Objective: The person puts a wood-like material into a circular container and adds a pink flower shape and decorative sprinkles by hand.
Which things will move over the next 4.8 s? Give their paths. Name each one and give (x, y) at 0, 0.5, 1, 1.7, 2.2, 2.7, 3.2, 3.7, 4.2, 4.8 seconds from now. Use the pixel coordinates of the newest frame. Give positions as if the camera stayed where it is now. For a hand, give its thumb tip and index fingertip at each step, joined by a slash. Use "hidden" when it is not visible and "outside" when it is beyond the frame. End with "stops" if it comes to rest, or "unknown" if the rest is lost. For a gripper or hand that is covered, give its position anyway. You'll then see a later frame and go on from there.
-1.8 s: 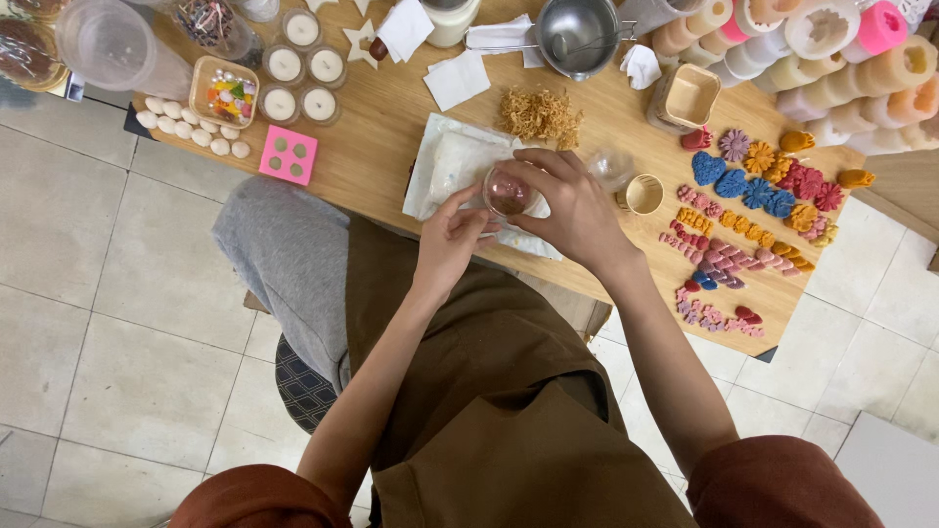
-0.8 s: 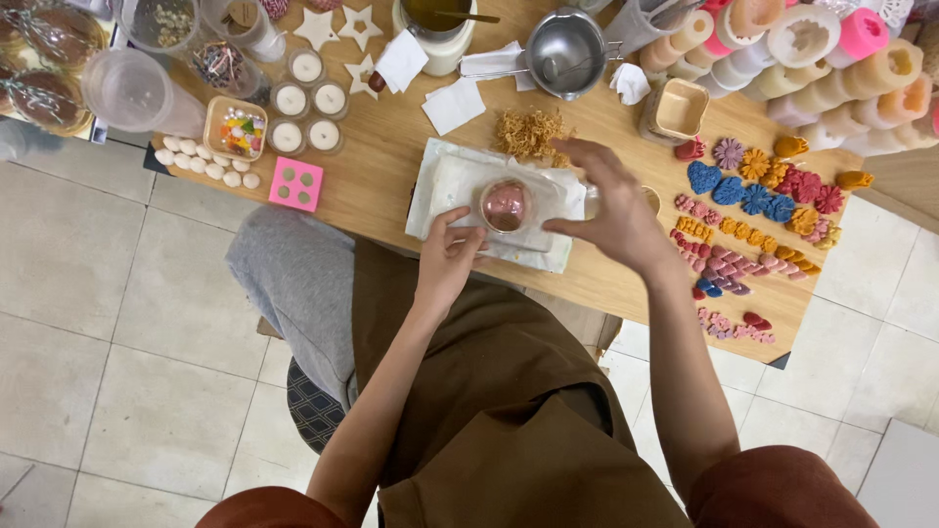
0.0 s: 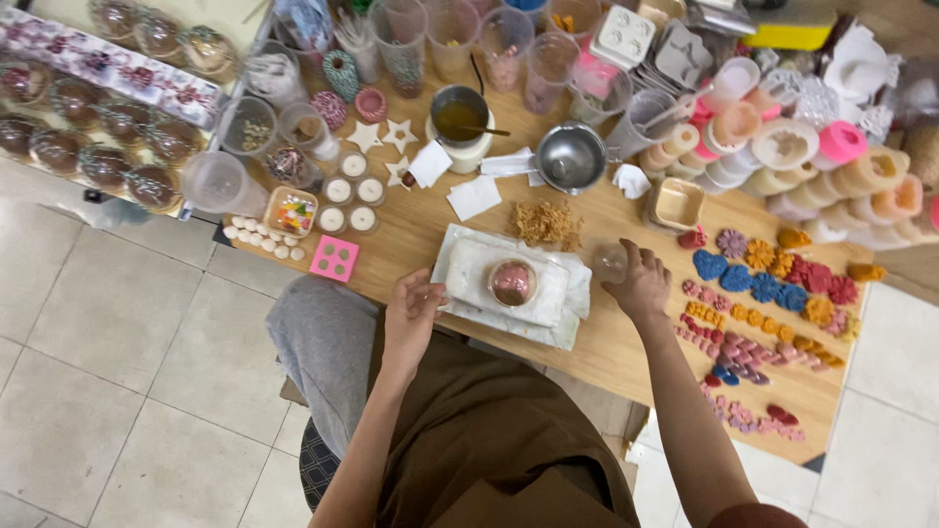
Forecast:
length of green and white twine: hidden hidden hidden hidden (384, 21) outside (500, 107) (562, 210) (589, 257) (615, 263)
left hand: (436, 290)/(427, 273) (335, 201)/(326, 185) (410, 95)/(394, 24) (419, 91)/(402, 38) outside outside (415, 125)/(431, 133) (434, 223)/(442, 228) (556, 319)/(561, 254) (566, 282)/(575, 282)
right hand: (604, 287)/(623, 239) (609, 242)/(631, 219) (532, 216)/(531, 205) (523, 199)/(522, 184) (503, 163)/(504, 141) outside (556, 29)/(535, 36) (678, 187)/(657, 186) (643, 267)/(639, 238) (655, 273)/(700, 207)

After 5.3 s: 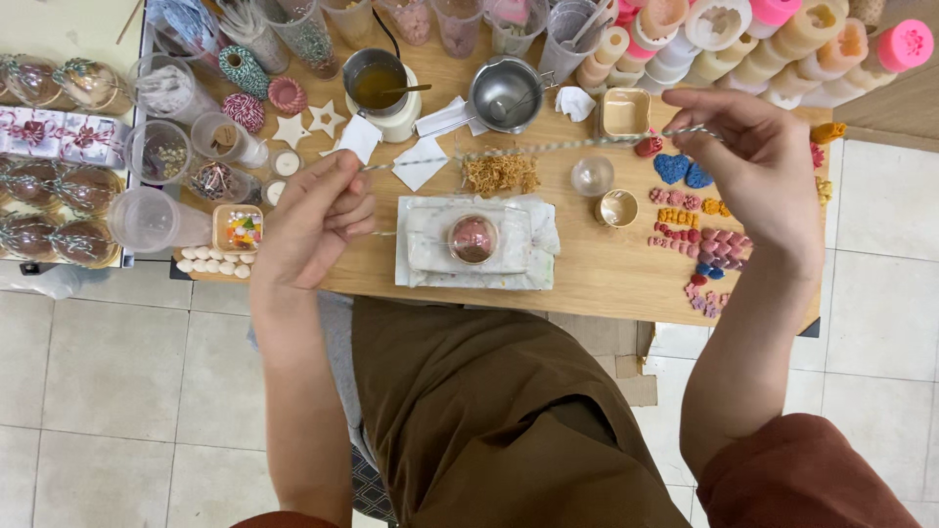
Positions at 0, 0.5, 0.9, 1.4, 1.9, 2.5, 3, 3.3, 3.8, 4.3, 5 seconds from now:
length of green and white twine: (521, 150) (541, 165) (561, 190) (536, 186) (525, 205) (568, 247) (566, 249) (525, 278) (457, 308) (495, 255) (467, 277)
left hand: (345, 160)/(354, 191) (227, 214)/(232, 238) (263, 231)/(271, 252) (487, 208)/(517, 203) (512, 218)/(534, 219) (456, 284)/(469, 284) (432, 314)/(435, 312) (455, 334)/(450, 311) (463, 240)/(461, 223) (452, 216)/(431, 197) (477, 229)/(471, 197)
right hand: (687, 139)/(673, 94) (873, 124)/(875, 170) unknown

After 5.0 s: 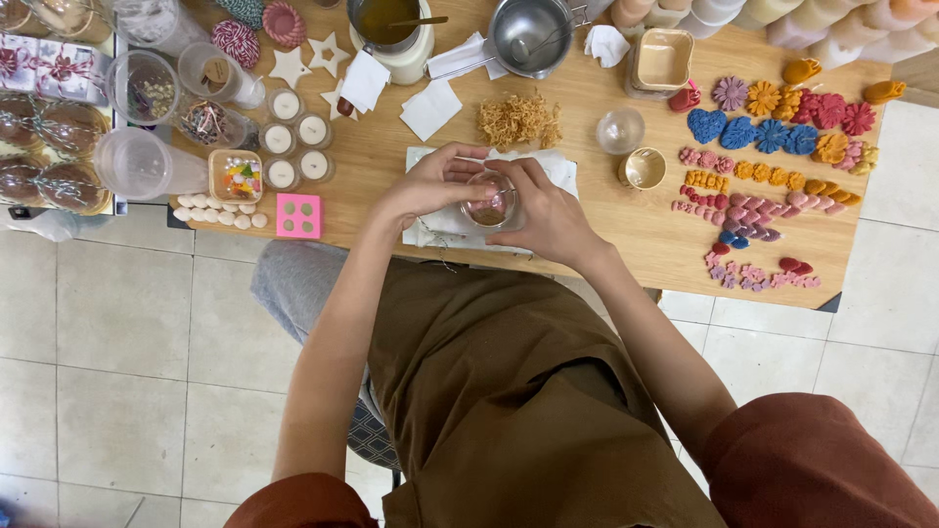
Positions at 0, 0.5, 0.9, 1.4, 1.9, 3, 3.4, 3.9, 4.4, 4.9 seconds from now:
round gold container with clear dome and pink flower: (489, 201) (492, 221) (506, 242) (497, 212) (463, 187) (485, 193) (493, 216) (492, 214) (491, 216) (481, 195)
length of green and white twine: (477, 242) (474, 244) (537, 236) (500, 204) (481, 218) (482, 222) (496, 207) (492, 208) (499, 216) (494, 199)
left hand: (491, 194)/(485, 154) (493, 217)/(500, 215) (507, 242)/(506, 224) (491, 217)/(483, 196) (460, 184)/(448, 175) (466, 190)/(476, 181) (488, 217)/(483, 197) (488, 214)/(479, 204) (491, 221)/(477, 201) (484, 203)/(466, 166)
right hand: (493, 244)/(493, 168) (502, 265)/(488, 182) (540, 216)/(535, 211) (503, 220)/(497, 211) (498, 245)/(493, 236) (503, 232)/(490, 231) (518, 201)/(514, 212) (515, 209)/(516, 217) (514, 211)/(517, 214) (495, 226)/(513, 150)

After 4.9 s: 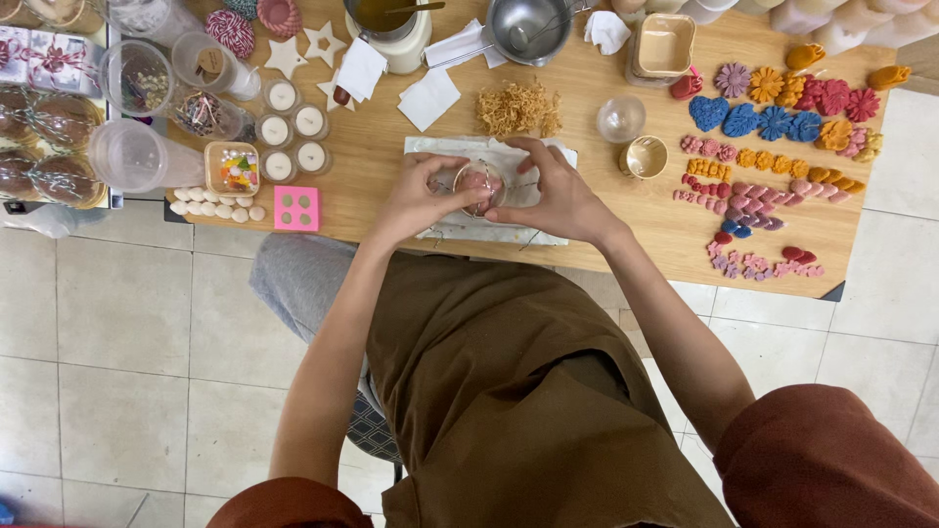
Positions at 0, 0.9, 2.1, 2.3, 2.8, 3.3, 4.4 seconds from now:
length of green and white twine: (491, 194) (487, 189) (468, 191) (466, 190) (475, 190) stops
left hand: (481, 197)/(463, 160) (462, 180)/(460, 164) (442, 188)/(438, 186) (441, 187)/(436, 185) (413, 194)/(397, 192) (432, 190)/(408, 187) (485, 209)/(435, 183)
right hand: (492, 221)/(510, 143) (478, 213)/(477, 158) (481, 220)/(471, 171) (477, 220)/(468, 168) (528, 197)/(518, 150) (532, 169)/(532, 149) (520, 183)/(518, 169)

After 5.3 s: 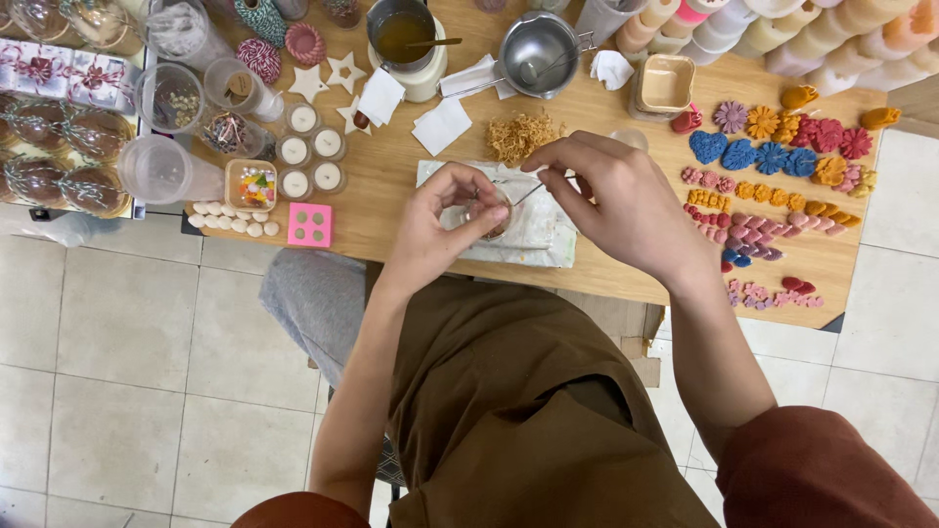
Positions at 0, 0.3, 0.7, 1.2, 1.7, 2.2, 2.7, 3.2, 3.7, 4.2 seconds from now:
length of green and white twine: (519, 198) (482, 201) (480, 186) (480, 193) (494, 207) (494, 199) stops
left hand: (503, 214)/(489, 195) (509, 202)/(509, 185) (497, 197)/(498, 185) (492, 199)/(480, 194) (492, 199)/(488, 200) (440, 239)/(433, 236) (431, 245)/(423, 246) (429, 252)/(419, 250) (466, 256)/(424, 200) (489, 230)/(474, 194)
right hand: (545, 175)/(534, 164) (492, 198)/(477, 157) (507, 186)/(501, 181) (511, 202)/(505, 182) (507, 192)/(495, 182) (548, 169)/(540, 169) (562, 160)/(552, 164) (557, 172)/(548, 175) (535, 193)/(547, 153) (500, 227)/(504, 186)

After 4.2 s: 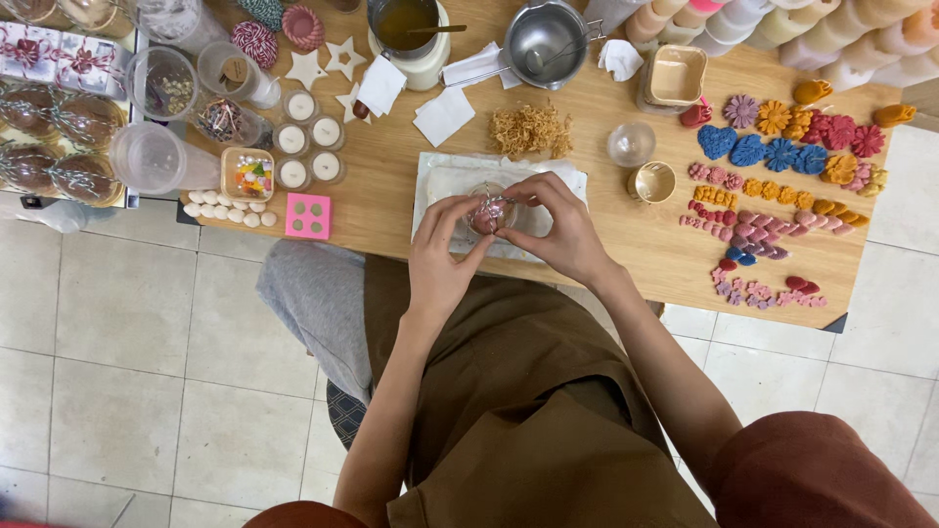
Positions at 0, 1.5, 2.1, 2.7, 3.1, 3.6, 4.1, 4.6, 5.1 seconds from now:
left hand: (491, 238)/(477, 201) (480, 234)/(435, 193) (475, 231)/(474, 233) (473, 231)/(477, 241) (472, 234)/(471, 238) (480, 205)/(490, 197) (483, 206)/(491, 188) (486, 202)/(479, 203) (501, 214)/(494, 186)
right hand: (502, 235)/(507, 193) (533, 210)/(514, 171) (521, 215)/(518, 191) (512, 203)/(513, 193) (514, 202)/(519, 191) (531, 207)/(529, 197) (525, 201)/(510, 192) (514, 199)/(505, 189) (511, 199)/(502, 189)

